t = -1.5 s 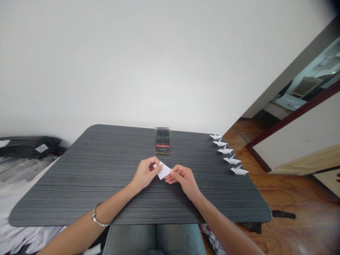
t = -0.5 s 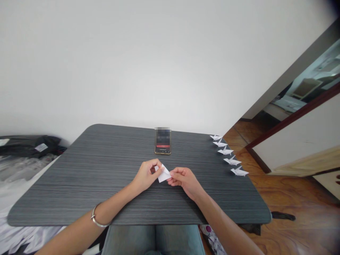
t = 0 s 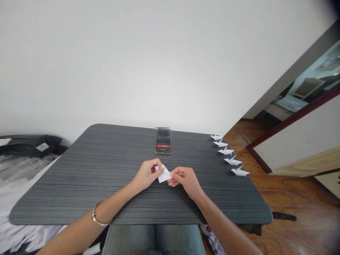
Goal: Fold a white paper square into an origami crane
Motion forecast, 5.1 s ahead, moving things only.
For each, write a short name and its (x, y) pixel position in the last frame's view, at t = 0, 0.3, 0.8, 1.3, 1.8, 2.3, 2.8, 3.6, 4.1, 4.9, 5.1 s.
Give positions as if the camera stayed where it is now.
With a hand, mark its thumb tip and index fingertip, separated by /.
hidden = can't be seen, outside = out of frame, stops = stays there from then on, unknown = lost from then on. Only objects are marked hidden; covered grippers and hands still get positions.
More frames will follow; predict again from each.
left hand: (166, 168)/(162, 172) (165, 167)/(161, 172) (164, 167)/(160, 171) (163, 166)/(159, 170) (166, 169)/(161, 172) (167, 169)/(164, 162) (169, 170)/(166, 172) (171, 175)/(165, 174) stops

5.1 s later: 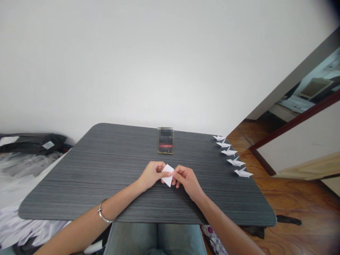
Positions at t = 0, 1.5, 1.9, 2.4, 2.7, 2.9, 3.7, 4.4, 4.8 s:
folded white origami paper: (168, 175) (169, 172) (168, 172) (171, 169) (172, 168) (172, 166) (174, 171) (173, 174) (173, 175)
left hand: (174, 175)/(168, 174) (177, 179)/(175, 181) (177, 176)/(175, 179) (175, 183)/(178, 176) (175, 180)/(176, 177) (172, 170)/(170, 172) (172, 171)/(171, 167) (171, 170)/(171, 169) (168, 171)/(167, 169)
right hand: (171, 172)/(173, 178) (175, 169)/(179, 176) (174, 169)/(178, 176) (178, 167)/(180, 174) (179, 165)/(182, 173) (177, 167)/(179, 174) (175, 168)/(176, 168) (176, 172)/(176, 173) (175, 174)/(175, 174)

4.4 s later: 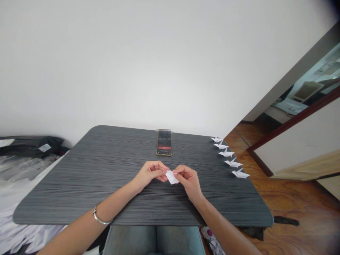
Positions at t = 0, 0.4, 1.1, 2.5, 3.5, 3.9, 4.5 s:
left hand: (169, 172)/(169, 171) (167, 173)/(166, 171) (166, 174)/(167, 171) (169, 173)/(167, 175) (167, 165)/(167, 171) (168, 168)/(165, 173) (168, 169)/(165, 173)

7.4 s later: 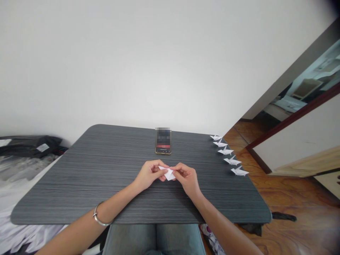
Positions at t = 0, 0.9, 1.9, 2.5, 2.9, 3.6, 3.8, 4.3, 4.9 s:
left hand: (169, 171)/(168, 169) (169, 172)/(168, 171) (170, 171)/(166, 176) (167, 164)/(165, 172) (168, 169)/(165, 175) (169, 173)/(166, 176) (168, 170)/(164, 173) (166, 166)/(162, 170) (165, 163)/(167, 168)

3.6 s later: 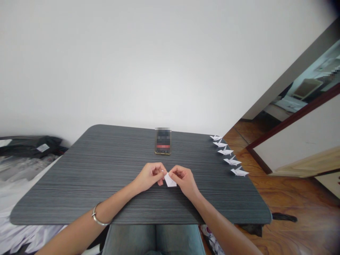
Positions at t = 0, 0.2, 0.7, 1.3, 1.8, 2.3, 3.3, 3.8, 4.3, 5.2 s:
folded white origami paper: (170, 179) (169, 176) (168, 172) (170, 173) (169, 171) (169, 168) (166, 167) (166, 171) (165, 172) (164, 174)
left hand: (169, 173)/(165, 176) (167, 170)/(164, 174) (165, 167)/(162, 170) (164, 164)/(167, 168) (169, 172)/(164, 176) (169, 174)/(167, 166) (165, 169)/(160, 172) (166, 168)/(163, 170) (166, 168)/(163, 171) (167, 170)/(165, 172)
right hand: (168, 174)/(170, 178) (170, 172)/(171, 176) (174, 168)/(172, 171) (173, 170)/(174, 176) (172, 169)/(173, 177) (172, 169)/(174, 177) (170, 171)/(169, 169) (171, 169)/(170, 175) (171, 167)/(169, 174) (170, 173)/(168, 167)

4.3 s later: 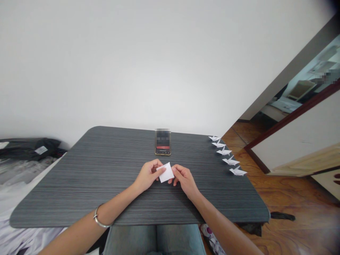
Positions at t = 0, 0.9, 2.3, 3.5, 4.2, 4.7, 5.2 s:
left hand: (167, 169)/(163, 171) (167, 171)/(165, 173) (164, 172)/(164, 173) (159, 165)/(164, 164) (164, 170)/(168, 164) (168, 172)/(168, 158) (166, 169)/(169, 159)
right hand: (172, 168)/(169, 174) (170, 174)/(168, 168) (169, 169)/(171, 172) (167, 171)/(170, 170) (166, 170)/(163, 170) (172, 170)/(167, 164) (172, 171)/(167, 164)

